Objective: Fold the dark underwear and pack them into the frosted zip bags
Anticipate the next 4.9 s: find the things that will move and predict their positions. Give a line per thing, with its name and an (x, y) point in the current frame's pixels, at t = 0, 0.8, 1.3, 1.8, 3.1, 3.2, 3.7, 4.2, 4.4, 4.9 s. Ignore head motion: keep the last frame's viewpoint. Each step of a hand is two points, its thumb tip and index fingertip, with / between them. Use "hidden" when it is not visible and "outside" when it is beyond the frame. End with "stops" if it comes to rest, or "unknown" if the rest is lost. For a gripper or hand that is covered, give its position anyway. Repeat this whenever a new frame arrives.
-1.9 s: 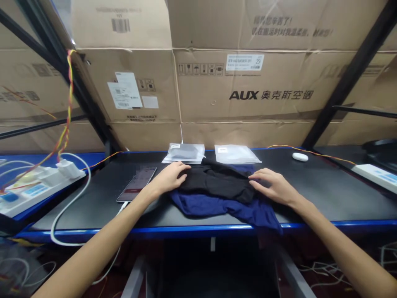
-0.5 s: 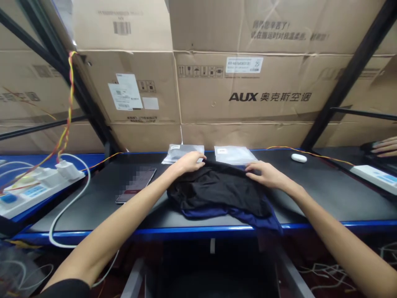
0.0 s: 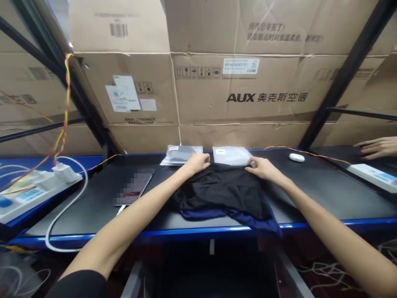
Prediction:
frosted zip bag: (182, 154) (182, 154) (182, 154) (182, 154) (217, 170) (215, 171) (213, 171) (215, 168) (218, 167) (214, 167)
left hand: (209, 163)/(209, 163) (209, 199)/(213, 179) unknown
right hand: (246, 167)/(249, 166) (225, 197)/(217, 177) (225, 196)/(218, 177) (226, 195)/(219, 178) (234, 182)/(229, 178) (235, 181)/(230, 178) (240, 174)/(235, 174) (216, 182)/(209, 179) (203, 185)/(205, 184) (211, 179)/(212, 181)

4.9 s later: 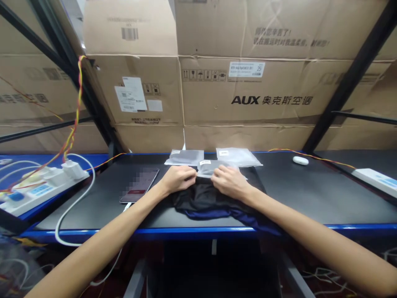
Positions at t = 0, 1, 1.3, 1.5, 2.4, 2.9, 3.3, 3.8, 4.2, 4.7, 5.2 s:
frosted zip bag: (218, 167) (218, 165) (222, 166) (223, 166) (216, 164) (229, 154) (233, 155) stops
black underwear: hidden (219, 171) (220, 174) (220, 174) (216, 192) (216, 192) (218, 190) (225, 178) (224, 180) (228, 179) (243, 180)
left hand: (194, 177)/(195, 179) (213, 179)/(220, 173) (219, 177)/(222, 163) (216, 173)/(221, 165) (193, 196)/(221, 189) (194, 195)/(220, 187) (202, 188)/(221, 179) (212, 185)/(218, 175) (198, 186)/(222, 174) (214, 180)/(218, 177) (243, 191)/(240, 182)
right hand: (215, 179)/(215, 181) (236, 176)/(237, 181) (234, 179)/(237, 183) (235, 179)/(237, 183) (238, 177)/(226, 170) (248, 161)/(240, 160) (249, 162)/(244, 162) (246, 173)/(240, 169) (250, 186)/(243, 179) (252, 186)/(244, 179) (258, 176)/(249, 175)

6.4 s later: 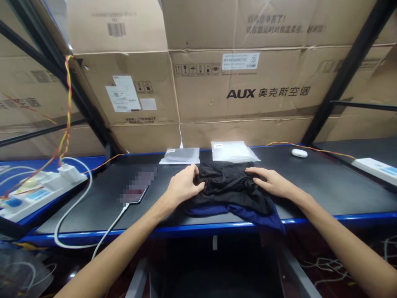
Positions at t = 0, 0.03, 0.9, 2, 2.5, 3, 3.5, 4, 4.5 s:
black underwear: (226, 179) (226, 179) (217, 177) (217, 179) (216, 189) (221, 187) (225, 183) (223, 186) (216, 188)
left hand: (202, 183)/(199, 177) (202, 182)/(200, 173) (188, 167)/(192, 162) (186, 177)/(189, 177) (176, 199)/(183, 205) (206, 181)/(210, 171) (208, 158)/(209, 156) (207, 161)/(208, 160) (209, 192)/(211, 171)
right hand: (253, 178)/(244, 171) (253, 178)/(244, 171) (251, 185)/(242, 175) (255, 177)/(253, 177) (264, 202)/(259, 206) (254, 176)/(250, 171) (254, 157)/(268, 160) (250, 162)/(256, 163) (228, 194)/(222, 173)

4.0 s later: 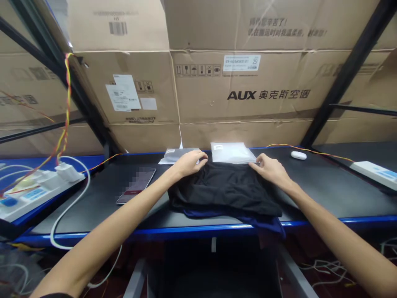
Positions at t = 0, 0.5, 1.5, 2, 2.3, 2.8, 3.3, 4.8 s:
black underwear: (223, 188) (218, 189) (222, 197) stops
frosted zip bag: (177, 155) (177, 155) (177, 155) (182, 156) (186, 147) (223, 169) (220, 169) (216, 166)
left hand: (207, 162)/(208, 161) (208, 193)/(211, 172) (207, 190)/(211, 174) (176, 165)/(186, 155) (179, 153)/(185, 146) (216, 177)/(225, 170) (193, 178)/(206, 173) (192, 173)/(195, 177)
right hand: (250, 164)/(256, 164) (228, 196)/(222, 174) unknown

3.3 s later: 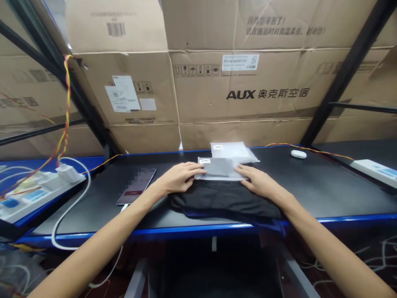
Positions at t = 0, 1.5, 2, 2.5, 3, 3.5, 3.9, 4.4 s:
frosted zip bag: (219, 169) (216, 166) (216, 167) (219, 165) (221, 163) (225, 162) (223, 162) (215, 166)
black underwear: hidden hidden hidden hidden (222, 171) (222, 170) (221, 174) (218, 193)
left hand: (192, 178)/(206, 173) (192, 173)/(194, 177) (188, 170)/(192, 173) (210, 182)/(217, 177) (217, 176)/(222, 171) (220, 170)/(225, 161) (208, 171)/(222, 169) (204, 195)/(213, 195)
right hand: (242, 180)/(234, 168) (221, 178)/(223, 180) (243, 176)/(246, 181) (243, 176)/(245, 181) (241, 176)/(242, 180) (240, 177)/(240, 181) (243, 174)/(245, 178) (239, 177)/(229, 172)

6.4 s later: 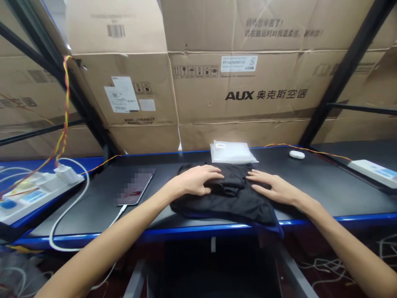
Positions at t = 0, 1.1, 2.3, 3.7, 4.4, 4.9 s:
black underwear: (226, 180) (239, 176) (232, 180) (221, 184) (220, 181) (221, 191)
left hand: (209, 188)/(224, 178) (249, 183)/(243, 183) (224, 193)/(224, 185) (190, 176)/(194, 170) (180, 182)/(181, 183) (188, 180)/(191, 185)
right hand: (253, 186)/(245, 178) (255, 180)/(250, 177) (256, 184)/(247, 178) (255, 182)/(247, 183) (265, 182)/(259, 180) (263, 192)/(258, 193)

